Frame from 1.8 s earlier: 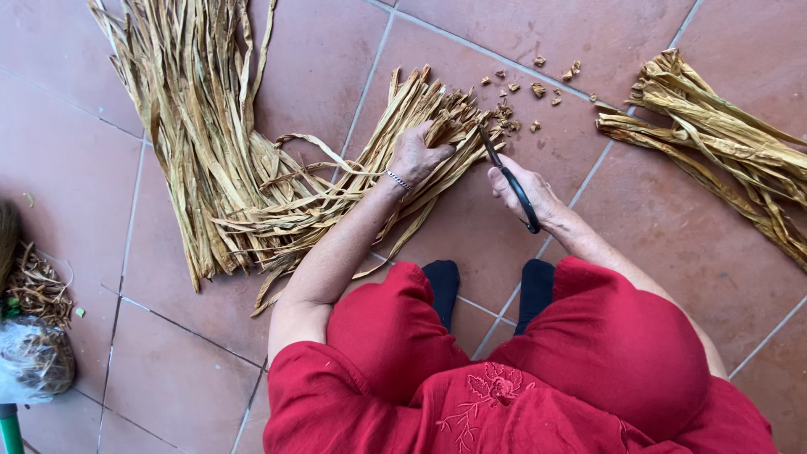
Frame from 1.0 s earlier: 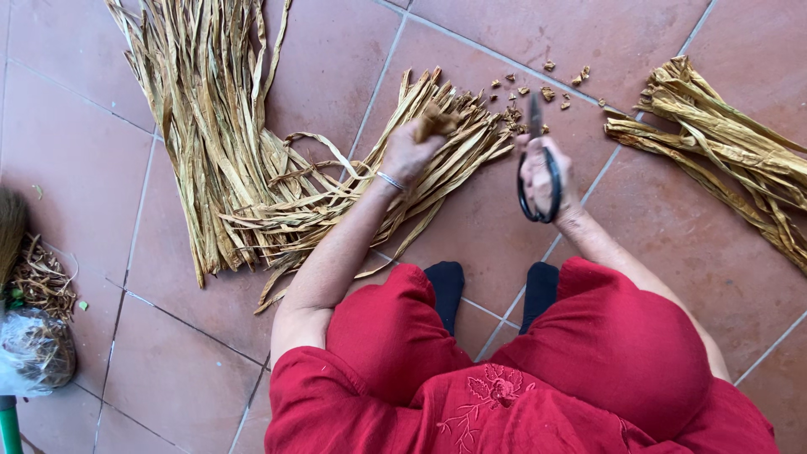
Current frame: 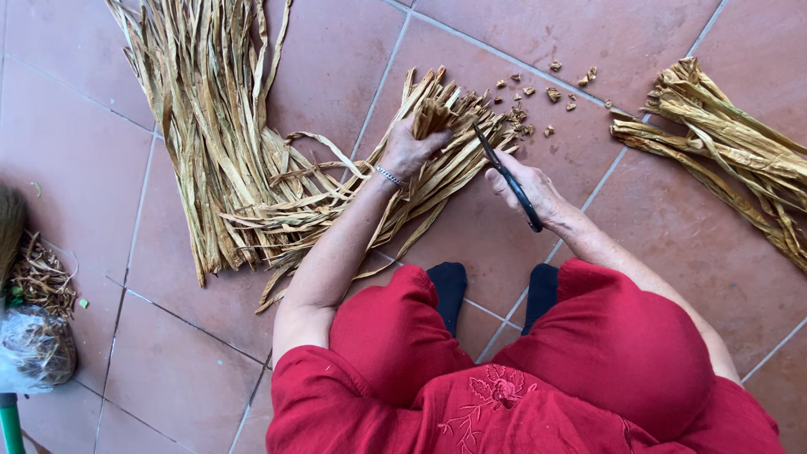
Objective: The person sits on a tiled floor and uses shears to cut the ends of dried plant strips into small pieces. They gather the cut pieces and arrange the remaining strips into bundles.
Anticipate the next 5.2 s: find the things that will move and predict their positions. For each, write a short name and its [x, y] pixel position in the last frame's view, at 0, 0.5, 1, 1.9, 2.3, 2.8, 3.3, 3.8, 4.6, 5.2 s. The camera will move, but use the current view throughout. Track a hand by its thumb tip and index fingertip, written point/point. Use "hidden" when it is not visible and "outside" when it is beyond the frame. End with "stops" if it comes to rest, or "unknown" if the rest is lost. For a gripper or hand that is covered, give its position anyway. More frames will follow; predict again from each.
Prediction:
black-handled shears: [507, 177] [506, 176] [505, 177] [539, 151] [546, 158] [519, 177] [503, 178] [506, 176] [540, 156] [511, 163]
bundle of dried plant strips: [427, 124] [433, 131] [431, 129] [419, 122] [390, 97] [416, 117] [426, 127] [432, 129] [390, 88] [407, 105]
left hand: [448, 136]/[446, 122] [458, 144]/[457, 137] [454, 140]/[452, 136] [434, 130]/[433, 122] [403, 106]/[399, 104] [435, 128]/[432, 122] [454, 139]/[451, 137] [457, 145]/[452, 144] [402, 94]/[398, 94] [427, 116]/[430, 105]
right hand: [488, 176]/[491, 148] [485, 172]/[486, 160] [488, 179]/[481, 154] [537, 140]/[516, 137] [555, 136]/[529, 139] [504, 165]/[498, 152] [483, 177]/[485, 156] [489, 171]/[487, 153] [543, 137]/[522, 140] [493, 156]/[490, 139]

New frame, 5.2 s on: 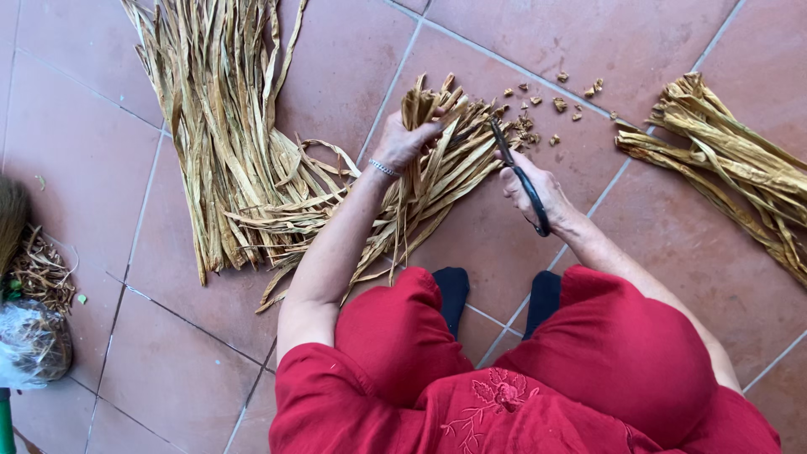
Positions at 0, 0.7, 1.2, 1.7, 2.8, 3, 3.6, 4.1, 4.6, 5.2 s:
black-handled shears: [520, 178] [513, 183] [514, 185] [531, 173] [524, 181] [523, 183] [519, 183] [518, 188] [523, 180] [564, 169]
bundle of dried plant strips: [417, 116] [429, 129] [436, 135] [429, 131] [445, 137] [444, 139] [442, 139] [441, 139] [441, 140] [413, 108]
left hand: [437, 128]/[440, 117] [454, 136]/[453, 122] [462, 147]/[463, 134] [452, 141]/[446, 126] [469, 159]/[466, 132] [468, 160]/[465, 136] [466, 156]/[465, 139] [466, 153]/[465, 135] [466, 156]/[464, 142] [433, 115]/[425, 100]
right hand: [502, 171]/[499, 153] [494, 183]/[497, 151] [493, 181]/[494, 165] [522, 159]/[510, 158] [503, 175]/[505, 148] [502, 179]/[504, 152] [499, 182]/[501, 158] [498, 182]/[496, 170] [508, 172]/[500, 165] [578, 138]/[544, 150]

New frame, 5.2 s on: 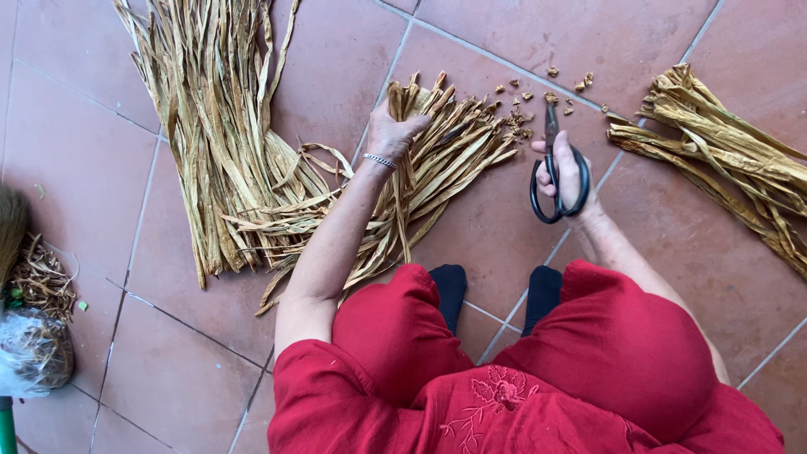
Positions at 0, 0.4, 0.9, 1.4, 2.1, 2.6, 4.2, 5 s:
black-handled shears: [555, 164] [541, 173] [512, 177] [508, 178] [507, 172] [490, 174] stops
bundle of dried plant strips: [403, 108] [429, 102] [436, 127] [437, 132] [366, 151] [275, 211] outside [796, 151]
left hand: [424, 115]/[416, 100] [441, 112]/[438, 95] [462, 138]/[457, 130] [464, 140]/[462, 136] [386, 108]/[381, 103] [282, 105]/[268, 96] [430, 86]/[431, 71] [412, 90]/[413, 82]
right hand: [567, 133]/[535, 146] [535, 156]/[523, 156] [494, 175]/[496, 149] [490, 174]/[490, 162] [493, 185]/[501, 143] [490, 189]/[491, 160] outside [651, 143]/[723, 65]

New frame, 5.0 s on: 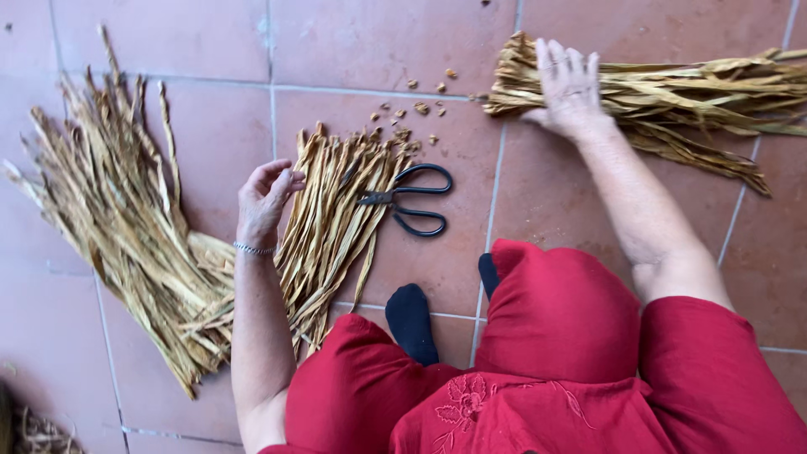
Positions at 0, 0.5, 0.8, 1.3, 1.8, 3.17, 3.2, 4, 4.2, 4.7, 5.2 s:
black-handled shears: [405, 199] [405, 199] [409, 218] [428, 212] [415, 206] [442, 180] [443, 180] [416, 209] [420, 210] [449, 167] [444, 185]
bundle of dried plant strips: [630, 88] [563, 104] stops
bundle of dried plant strips: hidden hidden hidden [320, 192] [335, 204] [292, 176] [294, 176] [330, 202] [332, 202] [284, 193] [293, 172]
left hand: [288, 171]/[289, 162] [289, 183]/[289, 179] [313, 174]/[304, 169] [325, 182]/[329, 178] [342, 191]/[348, 187] [300, 177]/[291, 177] [303, 177]/[292, 178] [350, 197]/[355, 202] [352, 197]/[357, 203] [291, 188]/[299, 189] [305, 175]/[297, 173]
right hand: [525, 122]/[543, 40] [487, 150]/[488, 120] [416, 253]/[398, 213] [414, 227]/[408, 201] [385, 223]/[376, 201] [425, 174]/[415, 178] [426, 174]/[416, 179] [382, 229]/[376, 204] [388, 229]/[386, 208] [428, 162]/[420, 171] [418, 182]/[415, 187]

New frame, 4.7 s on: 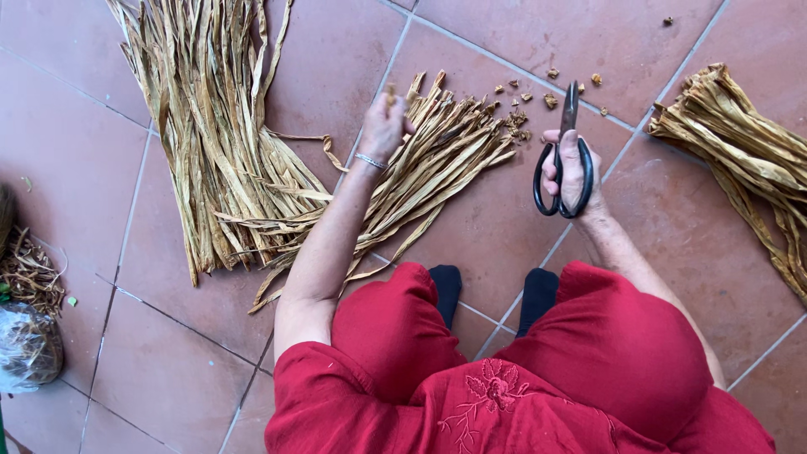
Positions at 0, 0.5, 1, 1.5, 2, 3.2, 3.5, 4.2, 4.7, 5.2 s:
black-handled shears: [565, 151] [544, 164] [509, 165] [514, 172] [574, 144] [512, 174] [511, 176] [570, 143] [532, 171] [506, 179]
bundle of dried plant strips: [392, 103] [399, 89] [432, 114] [447, 125] [332, 79] [443, 126] [445, 127] [378, 91] [431, 115] [438, 128]
left hand: [401, 101]/[407, 106] [410, 97]/[401, 92] [456, 119]/[456, 120] [470, 133]/[472, 132] [333, 65]/[337, 56] [467, 135]/[466, 134] [467, 136]/[466, 135] [390, 90]/[393, 88] [438, 129]/[433, 114] [454, 142]/[451, 146]
right hand: [573, 132]/[546, 139] [543, 149]/[527, 154] [493, 162]/[488, 145] [497, 168]/[497, 154] [586, 124]/[554, 132] [494, 172]/[496, 152] [493, 172]/[494, 160] [589, 125]/[554, 128] [531, 155]/[513, 158] [489, 176]/[488, 155]

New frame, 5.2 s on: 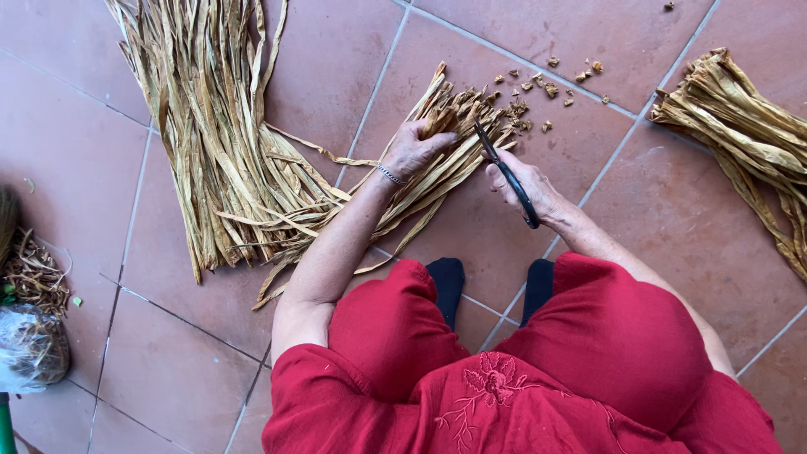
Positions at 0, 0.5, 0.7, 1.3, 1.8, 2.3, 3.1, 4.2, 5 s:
black-handled shears: [506, 174] [505, 175] [548, 148] [531, 164] [512, 171] [509, 170] [561, 140] [505, 149] [502, 152]
bundle of dried plant strips: [436, 124] [441, 128] [424, 109] [430, 120] [428, 120] [432, 123] [373, 95] [407, 107] [421, 118]
left hand: [452, 138]/[450, 142] [458, 141]/[457, 144] [434, 120]/[435, 120] [433, 136]/[427, 124] [445, 133]/[444, 133] [451, 136]/[449, 141] [386, 93]/[385, 88] [428, 112]/[428, 113] [443, 134]/[445, 126]
right hand: [488, 171]/[487, 151] [489, 173]/[490, 164] [550, 130]/[531, 137] [529, 148]/[514, 153] [496, 164]/[491, 151] [494, 165]/[491, 155] [572, 119]/[543, 127] [484, 146]/[481, 134] [483, 152]/[487, 143]

